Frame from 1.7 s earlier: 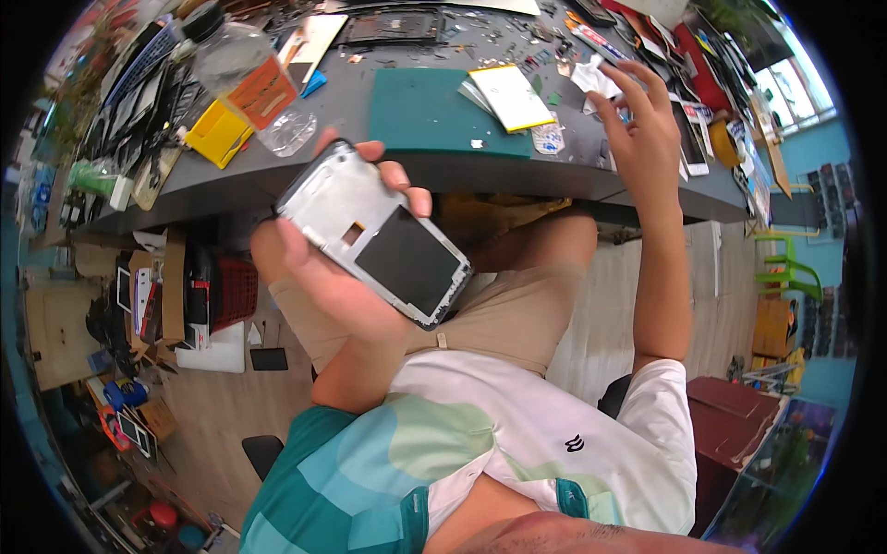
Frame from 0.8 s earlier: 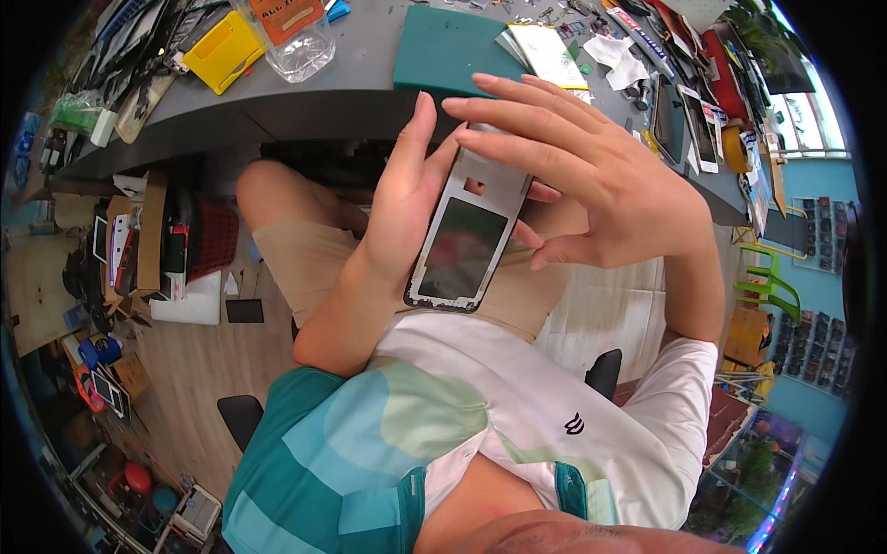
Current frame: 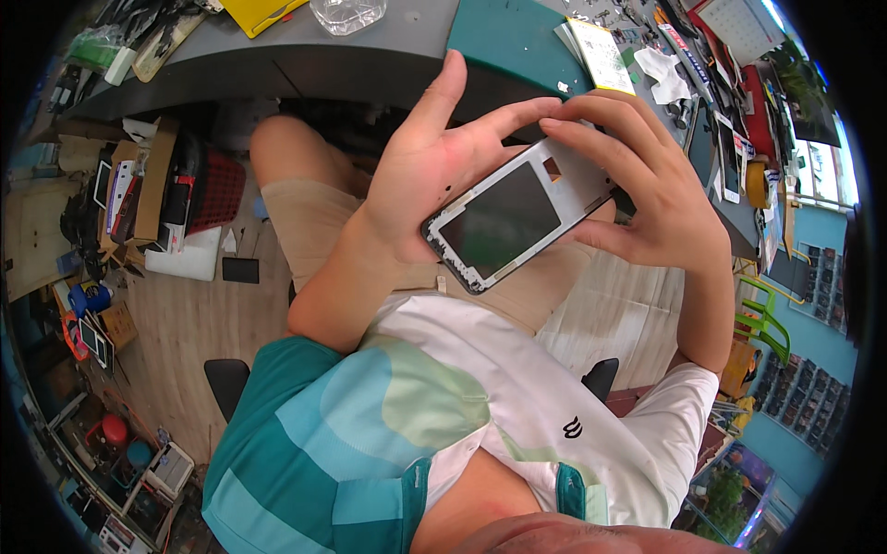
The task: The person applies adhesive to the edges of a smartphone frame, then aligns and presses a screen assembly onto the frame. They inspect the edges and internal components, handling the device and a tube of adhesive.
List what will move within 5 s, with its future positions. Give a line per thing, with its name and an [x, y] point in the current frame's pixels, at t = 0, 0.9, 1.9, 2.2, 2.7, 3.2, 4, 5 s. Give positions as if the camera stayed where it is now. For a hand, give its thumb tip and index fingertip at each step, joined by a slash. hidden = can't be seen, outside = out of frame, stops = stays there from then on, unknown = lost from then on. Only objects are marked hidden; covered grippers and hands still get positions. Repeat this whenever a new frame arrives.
silver and black smartphone frame: [524, 208] [564, 140] [565, 50] stops
clear plastic bottle with orange label: [346, 8] [346, 8] [346, 8] [346, 8] [346, 8] outside [646, 239] hidden
tiny black phone part: [448, 187] [399, 165] [385, 152] hidden hidden hidden hidden hidden
left hand: [442, 55]/[568, 116] [382, 38]/[499, 61] [234, 80]/outside [227, 96]/outside [342, 2]/outside [520, 51]/outside [466, 196]/[447, 204] [476, 230]/[469, 221]
right hand: [574, 233]/[553, 125] [590, 195]/[619, 95] [490, 173]/[484, 110] [399, 203]/[395, 174] [470, 207]/[483, 185] [638, 156]/[719, 77] [660, 240]/[661, 242] [627, 260]/[630, 277]

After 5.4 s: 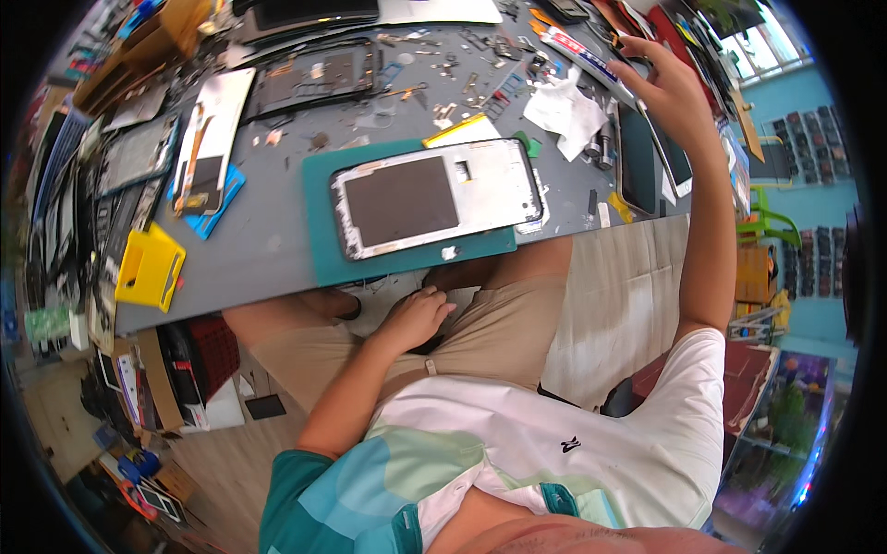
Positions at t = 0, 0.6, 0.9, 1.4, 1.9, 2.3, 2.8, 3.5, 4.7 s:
white, blue and red adhesive tube: [583, 58] [611, 31] [684, 274] [564, 355] [592, 196] [434, 151] [420, 155] [415, 157] [421, 149]
small white tube cap: [629, 98] [623, 204] [603, 294] [485, 362] [286, 288] [309, 229] [333, 247] hidden [327, 248]
left hand: [451, 306]/[439, 308] [461, 307]/[453, 299] [499, 352]/[494, 331] [491, 397]/[480, 357] [325, 326]/[287, 318] [368, 266]/[286, 246] [371, 274]/[297, 254] unknown
right hand: [619, 66]/[630, 47] [621, 53]/[631, 33] [665, 296]/[672, 222] [522, 424]/[504, 347] [613, 210]/[555, 123] [409, 173]/[412, 134] [401, 175]/[404, 137] [393, 180]/[395, 142] [396, 168]/[398, 138]

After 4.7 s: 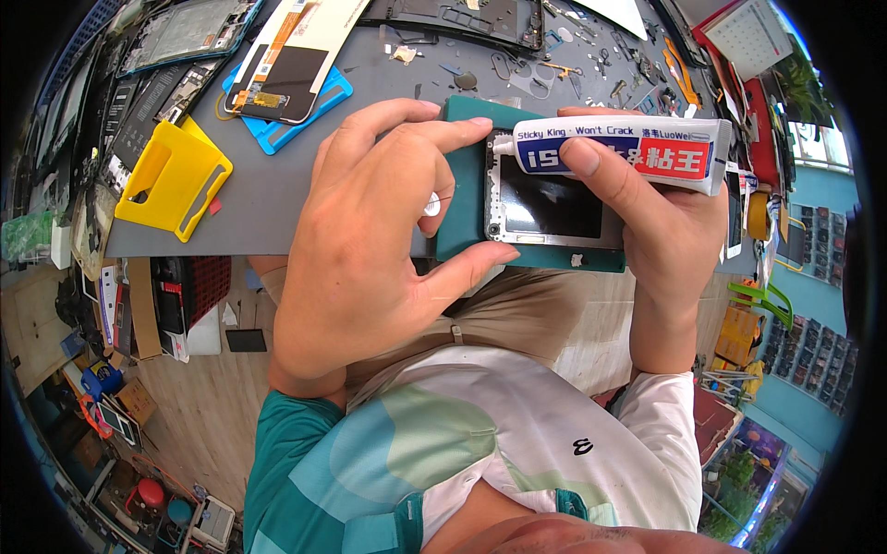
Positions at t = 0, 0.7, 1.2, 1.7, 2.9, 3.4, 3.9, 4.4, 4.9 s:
white, blue and red adhesive tube: [618, 152] [619, 149] [617, 145] [617, 140] [621, 139] [627, 140] [637, 142] [651, 146] [662, 152]
small white tube cap: [431, 205] [428, 206] [425, 206] [424, 204] [426, 203] [424, 201] [422, 200] [418, 199] [410, 197]
right hand: [576, 155]/[573, 120] [579, 149]/[574, 117] [579, 147]/[573, 116] [577, 139]/[572, 113] [582, 136]/[577, 111] [587, 135]/[584, 114] [600, 133]/[594, 117] [619, 138]/[611, 121] [631, 146]/[627, 128]

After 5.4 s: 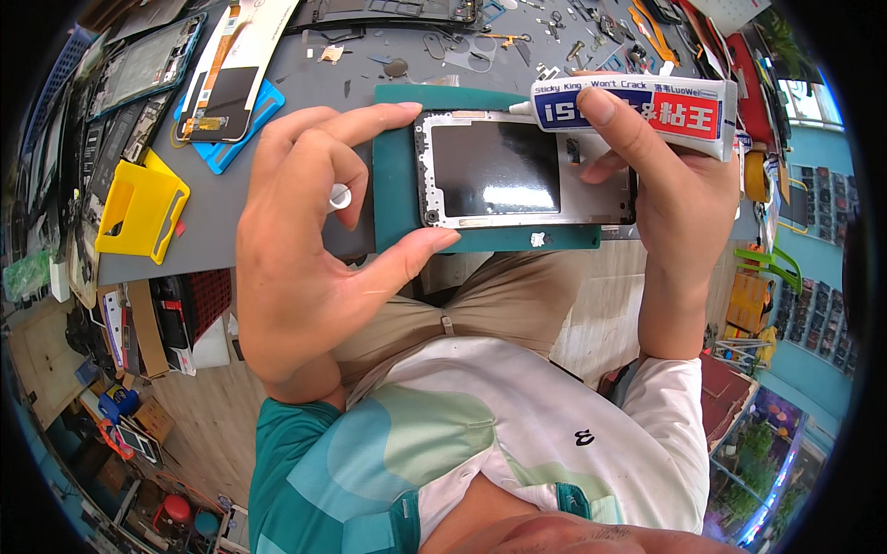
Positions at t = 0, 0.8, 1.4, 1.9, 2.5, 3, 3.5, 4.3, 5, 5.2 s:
white, blue and red adhesive tube: [633, 111] [655, 121] [671, 128] [680, 134] [690, 139] [697, 143] [703, 147] [709, 162] stops
small white tube cap: [338, 197] [332, 196] [326, 196] [319, 197] stops
left hand: [433, 232]/[344, 208] [432, 233]/[344, 204] [421, 232]/[340, 205] [416, 229]/[338, 208] [413, 227]/[338, 207] [412, 229]/[336, 209] [414, 226]/[334, 209] [414, 236]/[342, 217] [428, 229]/[349, 204] [425, 231]/[345, 206]
right hand: [589, 108]/[595, 94] [618, 117]/[621, 105] [640, 120]/[640, 111] [652, 126]/[652, 117] [673, 127]/[670, 122] [678, 129]/[676, 129] [684, 134]/[682, 136] [693, 152]/[694, 160] [695, 144]/[700, 143] [698, 142]/[701, 141]

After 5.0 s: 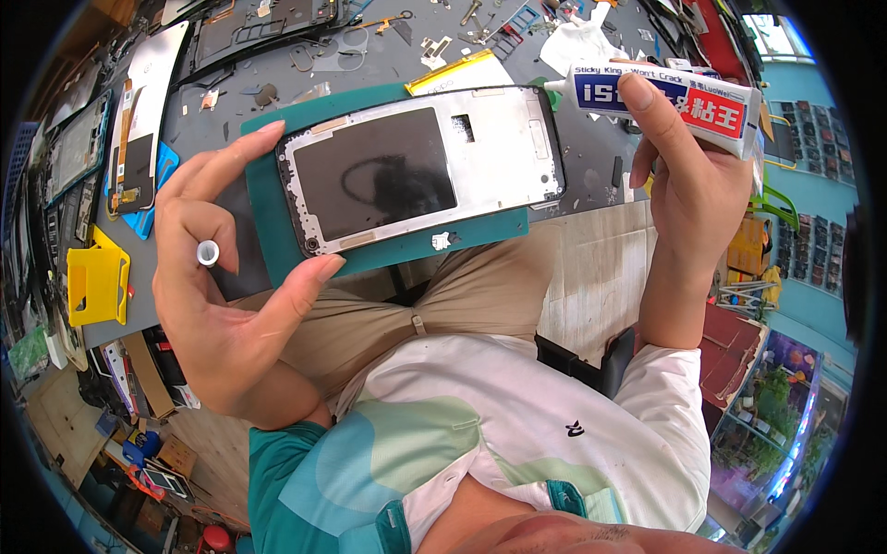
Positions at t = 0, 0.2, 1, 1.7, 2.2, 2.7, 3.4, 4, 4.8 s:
white, blue and red adhesive tube: [663, 101] [662, 100] [669, 131] [669, 154] [671, 168] [673, 184] [676, 205] [678, 223] [678, 242]
left hand: [326, 253]/[230, 254] [323, 256]/[229, 257] [318, 253]/[231, 256] [316, 252]/[234, 253] [313, 254]/[235, 255] [308, 250]/[234, 253] stops
right hand: [634, 84]/[645, 82] [637, 81]/[645, 79] [621, 105]/[638, 84] [613, 137]/[632, 104] [614, 152]/[638, 113] [618, 165]/[643, 126] [621, 182]/[646, 148] [622, 204]/[648, 167] [627, 222]/[652, 188]

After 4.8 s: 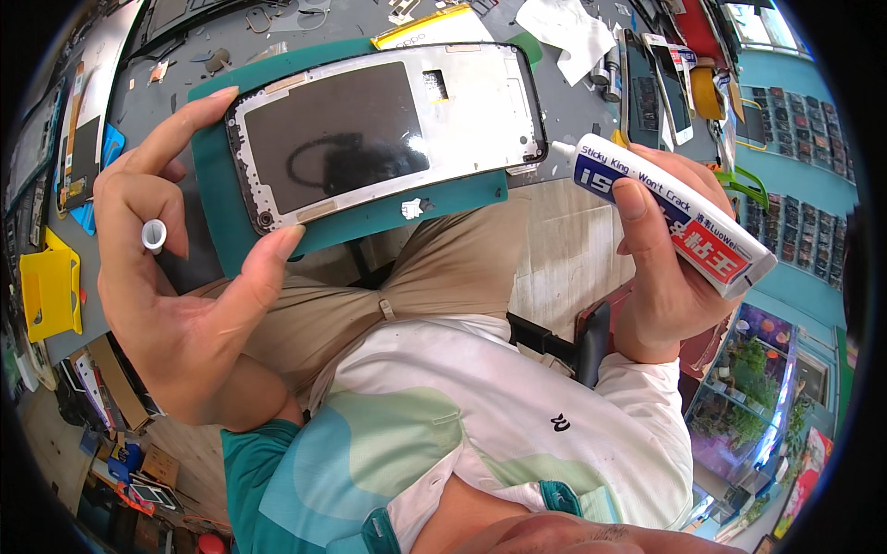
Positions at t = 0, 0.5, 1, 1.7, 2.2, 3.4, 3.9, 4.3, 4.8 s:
silver and black smartphone frame: [388, 127] [388, 128] [389, 129] [389, 129] [388, 128] [334, 129] stops
white, blue and red adhesive tube: [671, 209] [674, 216] [677, 221] [680, 216] [674, 221] [443, 135] [395, 88] [387, 89] [385, 94]
small white tube cap: [154, 234] [153, 235] [153, 235] [151, 236] [152, 235] [189, 220] stops
left hand: [260, 227]/[174, 239] [262, 230]/[173, 239] [261, 227]/[172, 240] [258, 228]/[173, 239] [263, 228]/[173, 237] [283, 248]/[174, 249] [276, 246]/[171, 251] stops
right hand: [616, 187]/[641, 153] [617, 197]/[643, 159] [619, 205]/[645, 163] [620, 197]/[647, 161] [615, 208]/[642, 168] [357, 162]/[374, 87] [314, 117]/[336, 57] [303, 133]/[331, 60] [304, 139]/[326, 75]

